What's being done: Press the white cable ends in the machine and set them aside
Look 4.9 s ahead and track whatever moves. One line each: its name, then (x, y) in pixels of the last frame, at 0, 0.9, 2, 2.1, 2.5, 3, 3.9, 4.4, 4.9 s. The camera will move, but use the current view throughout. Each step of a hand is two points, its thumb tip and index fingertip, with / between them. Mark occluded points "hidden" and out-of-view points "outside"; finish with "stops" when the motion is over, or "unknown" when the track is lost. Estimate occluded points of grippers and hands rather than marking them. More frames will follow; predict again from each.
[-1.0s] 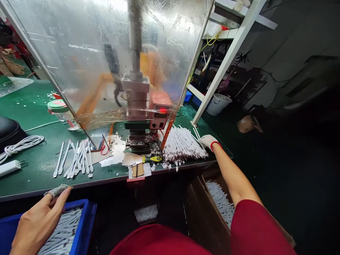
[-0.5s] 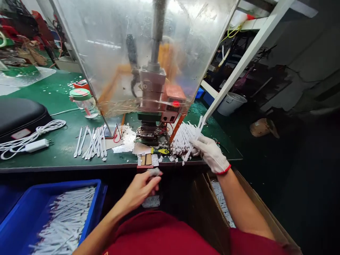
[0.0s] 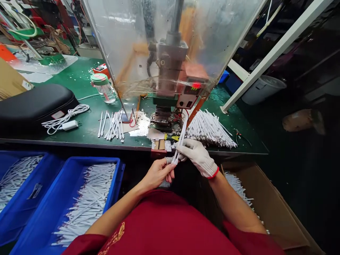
pair of short white cables: (180, 142) (165, 139) (164, 140) (165, 139) (165, 141) (165, 141) (132, 130) (115, 124) hidden
pair of short white cables: hidden hidden hidden hidden hidden hidden hidden (225, 122) (245, 110)
left hand: (176, 162)/(174, 171) (167, 154)/(170, 163) (168, 149)/(172, 161) stops
right hand: (177, 146)/(178, 150) (163, 139)/(165, 145) (163, 127)/(161, 129) (163, 124)/(160, 127) (163, 123)/(161, 128) (164, 123)/(161, 127) (207, 135)/(205, 134) (226, 132)/(227, 133) (234, 117)/(235, 123)

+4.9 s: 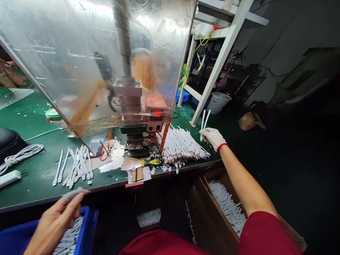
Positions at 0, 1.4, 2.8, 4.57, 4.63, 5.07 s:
pair of short white cables: (204, 125) (137, 169) (138, 169) hidden hidden (61, 167)
left hand: (92, 194)/(97, 191) (144, 186)/(148, 192) (143, 181)/(150, 192) unknown
right hand: (198, 132)/(201, 137) (135, 169)/(140, 173) (136, 150)/(136, 154) (191, 147)/(189, 148) (198, 142)/(197, 142) (198, 145)/(198, 146)

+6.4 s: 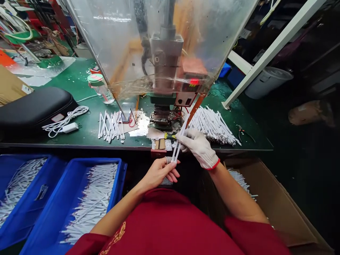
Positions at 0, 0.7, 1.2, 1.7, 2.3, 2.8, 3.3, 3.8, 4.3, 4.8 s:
pair of short white cables: (180, 141) (163, 139) (163, 137) (163, 138) (163, 139) (162, 139) (167, 150) (166, 166) (167, 150) (162, 138)
left hand: (178, 162)/(179, 164) (167, 156)/(169, 160) (167, 153)/(169, 164) (166, 150)/(172, 159) (166, 148)/(172, 161) (165, 149)/(172, 161) (162, 168)/(161, 181) (156, 190)/(158, 200) (166, 169)/(168, 178) (165, 154)/(169, 162)
right hand: (178, 135)/(179, 141) (160, 133)/(162, 138) (160, 130)/(162, 135) (161, 126)/(160, 130) (160, 123)/(160, 126) (160, 121)/(160, 125) (178, 123)/(175, 128) (197, 135)/(196, 143) (164, 149)/(164, 155) (159, 134)/(162, 141)

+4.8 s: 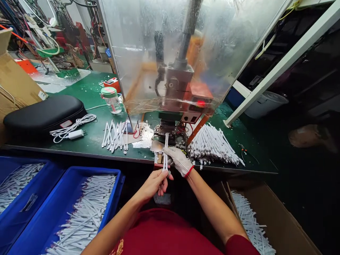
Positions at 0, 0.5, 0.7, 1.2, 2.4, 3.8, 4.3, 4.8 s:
pair of short white cables: (166, 152) (166, 152) (166, 152) (166, 152) (142, 181) hidden hidden hidden
left hand: (169, 170)/(172, 179) (169, 168)/(171, 179) (168, 168)/(171, 179) (169, 164)/(173, 178) (137, 205)/(141, 216) unknown
right hand: (164, 148)/(166, 155) (164, 147)/(165, 154) (164, 147)/(165, 153) (165, 145)/(163, 151) (213, 133)/(207, 140) unknown

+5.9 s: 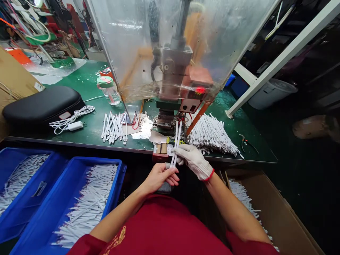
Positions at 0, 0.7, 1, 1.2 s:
pair of short white cables: (176, 145) (167, 141) stops
left hand: (177, 167)/(178, 173) (169, 158)/(170, 167) stops
right hand: (174, 149)/(175, 155) (164, 141)/(166, 146) stops

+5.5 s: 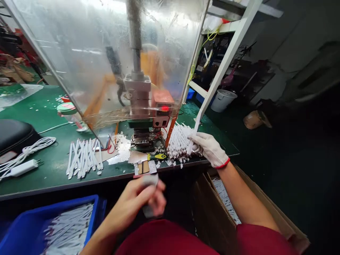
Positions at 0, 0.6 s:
pair of short white cables: (195, 132) (158, 156)
right hand: (191, 136)/(190, 140) (154, 162)/(156, 168)

